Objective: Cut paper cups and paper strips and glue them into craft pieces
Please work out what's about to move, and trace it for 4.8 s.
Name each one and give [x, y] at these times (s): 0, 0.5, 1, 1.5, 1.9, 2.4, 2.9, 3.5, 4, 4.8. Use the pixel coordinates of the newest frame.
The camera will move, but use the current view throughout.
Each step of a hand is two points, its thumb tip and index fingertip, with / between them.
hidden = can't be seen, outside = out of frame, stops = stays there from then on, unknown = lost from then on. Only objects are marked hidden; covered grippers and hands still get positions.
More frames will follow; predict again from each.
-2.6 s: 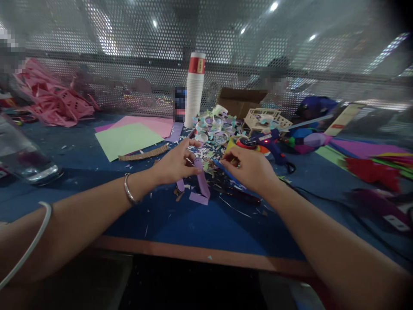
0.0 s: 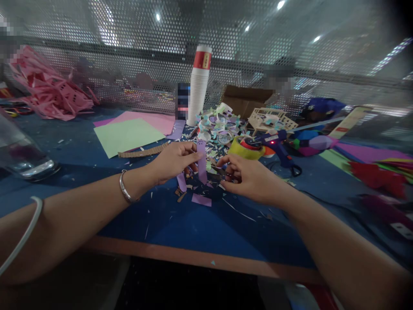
small thread snips: [221, 175] [217, 171] [217, 173] [217, 173] [217, 173] [216, 172] [219, 172] [221, 165] [225, 158] [218, 161]
purple paper strip: [202, 163] [201, 161] [207, 168] [209, 169] [208, 168] [206, 163] [208, 170] [212, 173] [212, 161] [206, 154]
left hand: [208, 155]/[202, 160] [207, 154]/[202, 159] [215, 161]/[209, 168] [217, 162]/[211, 169] [215, 159]/[210, 166] [208, 154]/[206, 160] [208, 161]/[211, 167] [215, 170]/[214, 164] [212, 164]/[211, 160] [210, 159]/[210, 156]
right hand: [223, 182]/[220, 170] [219, 177]/[211, 165] [215, 181]/[210, 176] [215, 181]/[214, 180] [216, 180]/[214, 178] [211, 181]/[214, 171] [211, 179]/[215, 179] [214, 175]/[219, 173] [215, 163]/[216, 163] [213, 164]/[216, 173]

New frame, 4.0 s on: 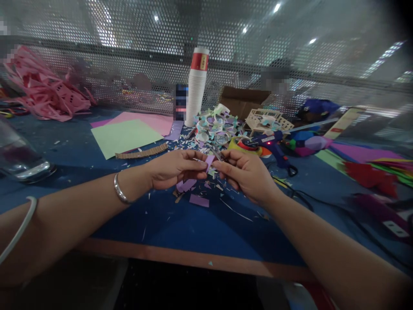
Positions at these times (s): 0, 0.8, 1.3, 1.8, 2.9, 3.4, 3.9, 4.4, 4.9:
small thread snips: [222, 159] [215, 162] [214, 163] [216, 164] hidden hidden hidden [221, 162] [220, 160]
purple paper strip: [209, 162] [203, 155] [200, 155] [202, 158] [208, 168] [209, 170] [208, 172] [199, 167] hidden
left hand: [209, 165]/[209, 161] [207, 160]/[208, 158] [208, 161]/[206, 160] [208, 162]/[203, 162] [208, 164]/[208, 168] [209, 166]/[206, 171] [210, 169]/[206, 174] [202, 161]/[199, 169] [197, 179]/[189, 174]
right hand: [212, 164]/[214, 164] [210, 165]/[213, 174] [211, 164]/[215, 176] [212, 165]/[219, 179] [212, 167]/[225, 182] [212, 166]/[226, 182] [211, 168]/[227, 183] [219, 158]/[224, 174] [214, 162]/[226, 173]

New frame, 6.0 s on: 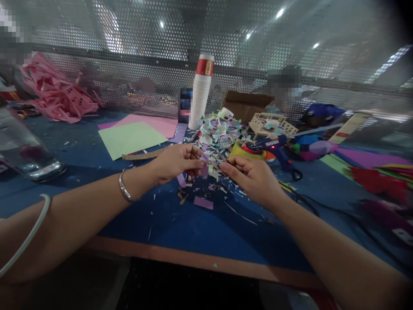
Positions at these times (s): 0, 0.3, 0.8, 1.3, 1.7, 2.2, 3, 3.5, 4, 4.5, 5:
short purple paper strip: [203, 166] [209, 157] [211, 159] [211, 160] [210, 159] [211, 158] [212, 164] [212, 165] [211, 166] [213, 170] [212, 173]
left hand: [209, 164]/[205, 161] [210, 160]/[204, 160] [213, 162]/[206, 160] [213, 163]/[205, 162] [213, 162]/[205, 161] [213, 162]/[206, 160] [214, 164]/[208, 163] [213, 164]/[205, 166] [215, 169]/[206, 170] [217, 171]/[206, 172] [217, 173]/[206, 173]
right hand: [220, 165]/[229, 175] [219, 166]/[227, 175] [218, 167]/[225, 178] [217, 168]/[225, 179] [217, 168]/[226, 179] [218, 168]/[226, 178] [219, 168]/[225, 181] [219, 168]/[226, 183] [219, 169]/[232, 185] stops

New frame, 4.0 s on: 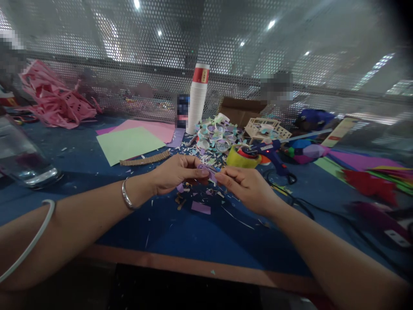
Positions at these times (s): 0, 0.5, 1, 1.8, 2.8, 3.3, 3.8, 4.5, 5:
small thread snips: hidden hidden hidden [222, 168] hidden hidden hidden [224, 188] [225, 192]
short purple paper strip: [208, 171] [210, 175] [209, 178] [196, 184] stops
left hand: [211, 174]/[203, 175] [213, 177]/[203, 177] [214, 178]/[203, 178] [206, 175]/[199, 184] [183, 148]/[168, 155] [187, 160]/[183, 165] [187, 171]/[185, 170] [185, 163]/[184, 164] [186, 163]/[183, 165]
right hand: [215, 174]/[228, 189] [215, 176]/[231, 190] [214, 176]/[229, 191] [223, 165]/[229, 178] unknown

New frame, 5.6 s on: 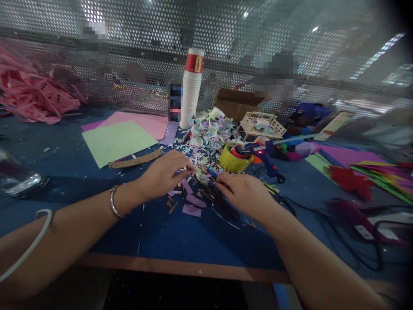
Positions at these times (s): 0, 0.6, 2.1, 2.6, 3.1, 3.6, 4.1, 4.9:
purple paper rectangle: [192, 210] [193, 210] [186, 166] [189, 169] [189, 172] [192, 169] [196, 174] [197, 178]
left hand: [193, 172]/[195, 173] [189, 207]/[193, 207] [189, 167]/[186, 164] [192, 172]/[186, 158] [193, 170]/[186, 163] [194, 169]/[187, 163] [199, 178]/[190, 169] [200, 182]/[184, 174]
right hand: [219, 183]/[220, 187] [217, 180]/[215, 181] [216, 189]/[222, 189] [204, 180]/[210, 178] [198, 189]/[208, 181] [203, 188]/[202, 178] [202, 185]/[198, 177] [203, 186]/[204, 191]

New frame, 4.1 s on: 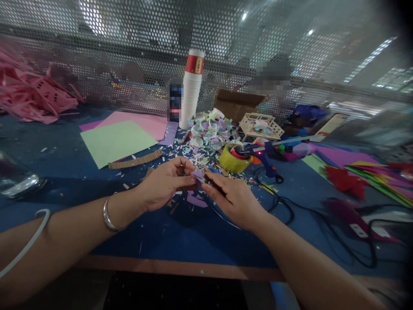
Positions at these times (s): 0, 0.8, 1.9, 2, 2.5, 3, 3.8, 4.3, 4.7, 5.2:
small thread snips: [209, 181] [209, 183] [211, 179] [213, 180] [216, 180] [212, 179] [211, 183] [212, 184] [214, 188] [216, 191]
purple paper rectangle: [197, 175] [198, 179] [196, 196] [194, 195] [199, 189] [200, 180] [201, 187] [193, 201] [190, 204] [190, 204]
left hand: [201, 179]/[191, 169] [202, 183]/[186, 175] [203, 192]/[205, 180] [205, 192]/[206, 181] [203, 193]/[201, 191] [202, 181]/[196, 179] [205, 185]/[198, 185] [198, 200]/[204, 201] [176, 163]/[180, 163] [160, 156]/[157, 157]
right hand: [204, 186]/[199, 178] [204, 187]/[205, 192] [202, 188]/[202, 189] [203, 188]/[205, 190] [205, 186]/[210, 188] [205, 182]/[214, 192] [206, 183]/[214, 197] [205, 185]/[219, 193] [206, 193]/[217, 195] [209, 196]/[221, 199]

